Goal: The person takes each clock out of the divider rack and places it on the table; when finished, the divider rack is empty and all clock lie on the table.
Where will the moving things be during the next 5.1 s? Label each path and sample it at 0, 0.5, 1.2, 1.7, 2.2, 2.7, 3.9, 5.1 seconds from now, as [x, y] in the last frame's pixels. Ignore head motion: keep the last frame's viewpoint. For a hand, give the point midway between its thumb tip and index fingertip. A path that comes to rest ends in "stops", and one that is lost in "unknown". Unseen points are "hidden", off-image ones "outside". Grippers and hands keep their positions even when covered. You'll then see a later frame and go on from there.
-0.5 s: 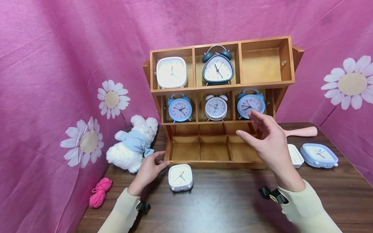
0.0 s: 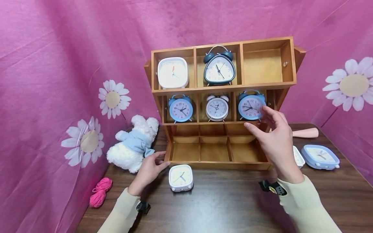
light blue twin-bell alarm clock: [252, 107] [252, 107] [252, 107] [252, 107] [253, 107] [254, 106] [253, 117] [241, 143]
right hand: [260, 114] [266, 111] [263, 109] [260, 109] [259, 109] [261, 108] [261, 118] [248, 146]

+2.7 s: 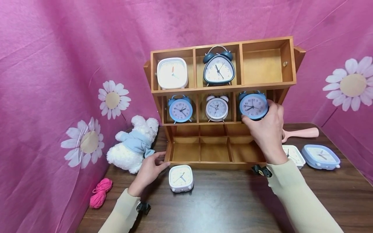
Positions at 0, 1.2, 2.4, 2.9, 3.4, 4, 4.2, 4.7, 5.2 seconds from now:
light blue twin-bell alarm clock: [254, 106] [253, 117] [241, 143] [229, 157] [221, 169] [218, 178] [216, 181] [213, 182] [212, 184]
right hand: [261, 108] [261, 118] [248, 146] [236, 160] [227, 173] [222, 182] [221, 185] stops

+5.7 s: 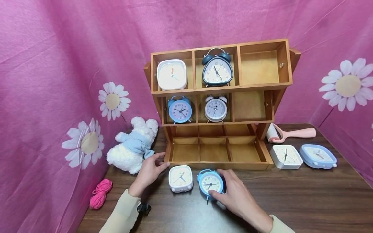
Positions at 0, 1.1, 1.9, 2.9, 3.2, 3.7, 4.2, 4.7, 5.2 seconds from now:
right hand: [217, 183] [220, 162] [224, 144] [226, 121] [226, 116] [224, 112] [220, 109] stops

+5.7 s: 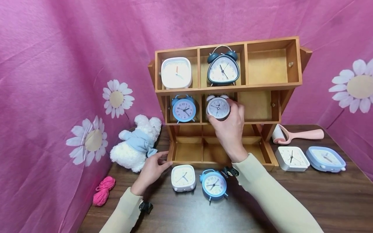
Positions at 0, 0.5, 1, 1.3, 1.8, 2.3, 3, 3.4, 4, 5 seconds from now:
white twin-bell alarm clock: [218, 107] [220, 108] [223, 112] [226, 118] [229, 128] [233, 138] [242, 159] [245, 171] [243, 185] [241, 186]
right hand: [222, 107] [223, 107] [227, 111] [231, 117] [233, 128] [237, 138] [247, 160] [250, 173] [247, 185] [244, 187]

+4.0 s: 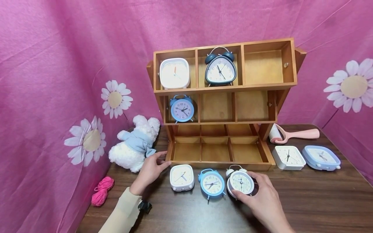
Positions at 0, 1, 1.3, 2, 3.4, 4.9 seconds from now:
right hand: [245, 184] [242, 185] [241, 185] [241, 180] [226, 167] [195, 135]

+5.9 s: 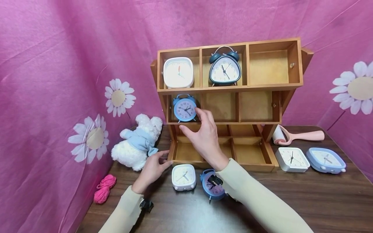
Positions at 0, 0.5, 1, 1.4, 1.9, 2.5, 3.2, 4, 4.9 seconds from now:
light blue twin-bell alarm clock: [185, 109] [185, 109] [185, 109] [185, 109] [184, 109] [183, 110] [182, 110] [189, 122] [211, 138]
right hand: [191, 117] [189, 113] [186, 109] [185, 109] [186, 108] [185, 107] [184, 108] [191, 121] [215, 137]

